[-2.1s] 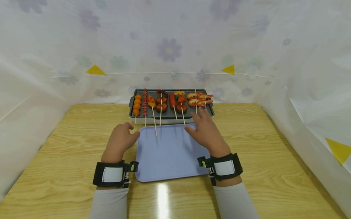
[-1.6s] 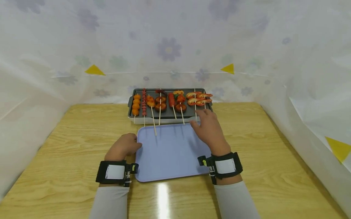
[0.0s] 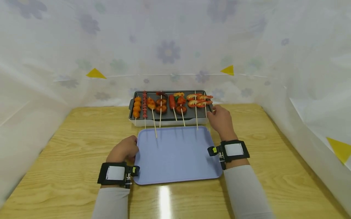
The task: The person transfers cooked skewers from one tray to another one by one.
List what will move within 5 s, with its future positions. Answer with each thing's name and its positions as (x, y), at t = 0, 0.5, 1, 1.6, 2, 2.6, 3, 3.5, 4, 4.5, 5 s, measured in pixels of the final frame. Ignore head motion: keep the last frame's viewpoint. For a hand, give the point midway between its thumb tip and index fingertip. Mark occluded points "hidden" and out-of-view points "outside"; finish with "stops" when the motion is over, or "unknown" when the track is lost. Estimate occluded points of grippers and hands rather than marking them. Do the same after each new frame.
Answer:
shrimp skewer: (205, 104) (205, 104) (205, 105) (208, 103) (210, 104) (211, 106) (209, 112) (209, 126) (207, 138) (204, 142) (205, 142)
right hand: (212, 110) (208, 114) (212, 114) (214, 114) (215, 115) (215, 119) (216, 126) (219, 141) (217, 152) (214, 155) (212, 151)

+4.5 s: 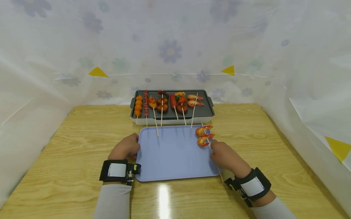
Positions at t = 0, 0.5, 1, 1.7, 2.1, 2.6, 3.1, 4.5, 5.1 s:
right hand: (215, 153) (213, 150) (203, 137) (200, 119) (197, 112) (195, 115) (200, 114) (202, 120) (203, 123)

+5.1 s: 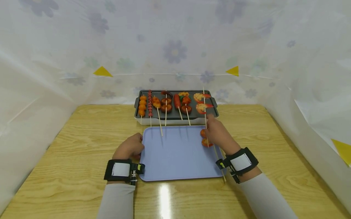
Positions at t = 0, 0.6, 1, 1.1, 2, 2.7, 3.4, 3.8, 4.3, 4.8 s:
shrimp skewer: (203, 108) (203, 118) (204, 124) (204, 125) (203, 140) (202, 142) stops
right hand: (207, 123) (209, 133) (210, 141) (211, 141) (213, 156) (209, 158) (205, 146) (206, 142) (203, 128) (194, 113)

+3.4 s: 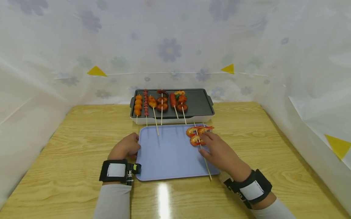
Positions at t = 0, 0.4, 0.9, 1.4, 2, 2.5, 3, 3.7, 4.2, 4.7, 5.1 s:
mixed vegetable skewer: (182, 100) (182, 100) (182, 100) (182, 100) (182, 100) (182, 99) (182, 98) (183, 99) (183, 99) (187, 100) (191, 103)
right hand: (201, 144) (202, 141) (199, 127) (190, 111) (185, 111) (185, 116) (184, 118) (186, 120) (187, 120) (190, 122) (193, 127)

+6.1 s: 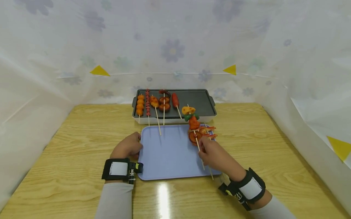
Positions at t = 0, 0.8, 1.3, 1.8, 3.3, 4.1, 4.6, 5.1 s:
mixed vegetable skewer: (194, 124) (190, 136) stops
red sausage skewer: (175, 101) (175, 101) (175, 101) (175, 101) (175, 101) (175, 101) (175, 101) (185, 102)
right hand: (200, 151) (198, 161) (197, 162) (196, 162) (202, 123) (185, 104) (180, 109) (182, 113)

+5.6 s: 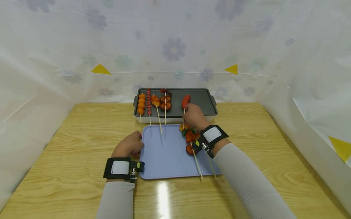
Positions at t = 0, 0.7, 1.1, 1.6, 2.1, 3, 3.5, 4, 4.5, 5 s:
red sausage skewer: (185, 102) (184, 104) (184, 104) (185, 102) (188, 102) (187, 119) (182, 132) (182, 134) (179, 135) (178, 137)
right hand: (186, 113) (189, 117) (190, 118) (190, 117) (191, 120) (193, 139) (190, 150) (190, 151) (187, 151) (184, 152)

